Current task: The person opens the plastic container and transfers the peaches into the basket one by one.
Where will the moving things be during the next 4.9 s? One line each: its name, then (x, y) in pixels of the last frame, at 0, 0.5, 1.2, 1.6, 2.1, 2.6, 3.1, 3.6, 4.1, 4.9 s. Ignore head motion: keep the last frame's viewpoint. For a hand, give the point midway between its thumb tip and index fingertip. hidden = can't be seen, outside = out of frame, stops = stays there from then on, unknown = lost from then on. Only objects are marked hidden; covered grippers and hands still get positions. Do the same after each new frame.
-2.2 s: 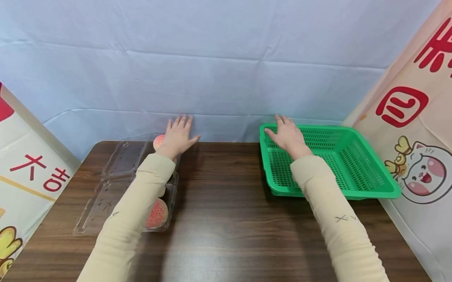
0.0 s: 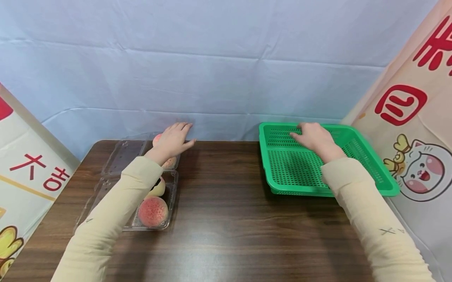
left hand: (199, 133) (196, 135) (191, 140) (190, 142) (188, 142) (184, 143) (181, 142) (177, 145) (175, 151) (175, 150)
right hand: (298, 131) (308, 133) (317, 134) (321, 136) (327, 137) (332, 139) (339, 140) (347, 141) (355, 142) (365, 147)

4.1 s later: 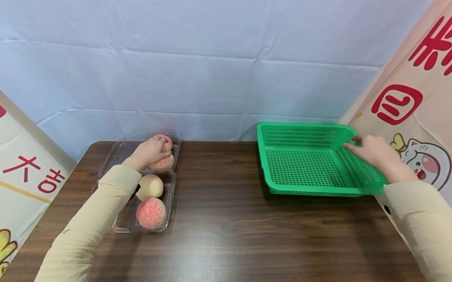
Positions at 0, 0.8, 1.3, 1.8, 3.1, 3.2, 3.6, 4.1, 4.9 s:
right hand: (352, 141) (362, 147) (366, 147) (370, 149) (381, 155) (382, 156) (383, 160) (384, 161) (385, 165)

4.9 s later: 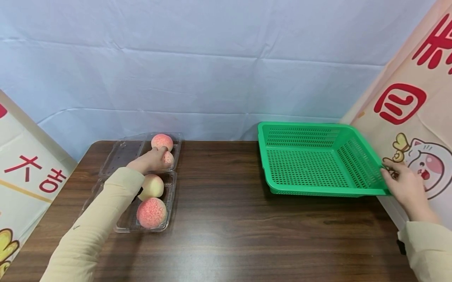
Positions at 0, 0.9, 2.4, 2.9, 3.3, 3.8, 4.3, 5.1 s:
pink speckled peach: (163, 161) (163, 161) (163, 159) (163, 156) (163, 154) (164, 154) (165, 153) (168, 153)

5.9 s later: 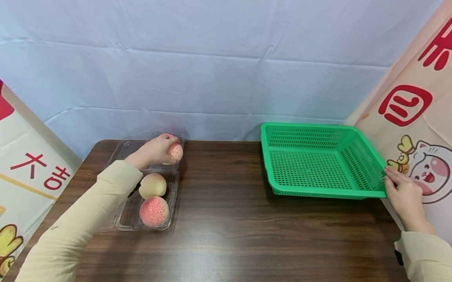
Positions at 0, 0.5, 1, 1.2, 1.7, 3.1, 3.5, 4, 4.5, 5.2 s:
pink speckled peach: (172, 153) (174, 154) (178, 154) (180, 155) (184, 156) (196, 156) (198, 157) (203, 158) (208, 158) (213, 158)
left hand: (184, 151) (186, 151) (190, 154) (191, 154) (196, 155) (208, 156) (210, 157) (214, 158) (219, 158) (224, 158)

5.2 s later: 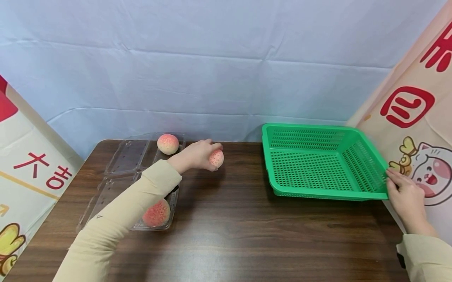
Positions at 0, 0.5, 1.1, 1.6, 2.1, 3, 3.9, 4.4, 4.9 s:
pink speckled peach: (214, 158) (217, 159) (221, 159) (223, 159) (228, 159) (233, 158) (240, 157) (243, 157) (247, 157)
left hand: (225, 159) (228, 158) (231, 159) (234, 160) (238, 159) (243, 158) (250, 158) (253, 158) (256, 158)

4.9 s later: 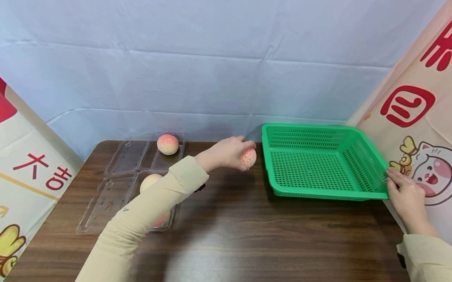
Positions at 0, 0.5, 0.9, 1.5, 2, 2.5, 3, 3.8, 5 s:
pink speckled peach: (246, 157) (252, 157) (256, 157) (259, 156) (263, 154) (266, 153) (271, 151) (278, 150) (293, 148)
left hand: (256, 158) (261, 157) (266, 157) (269, 156) (273, 155) (277, 154) (281, 152) (288, 151) (302, 150)

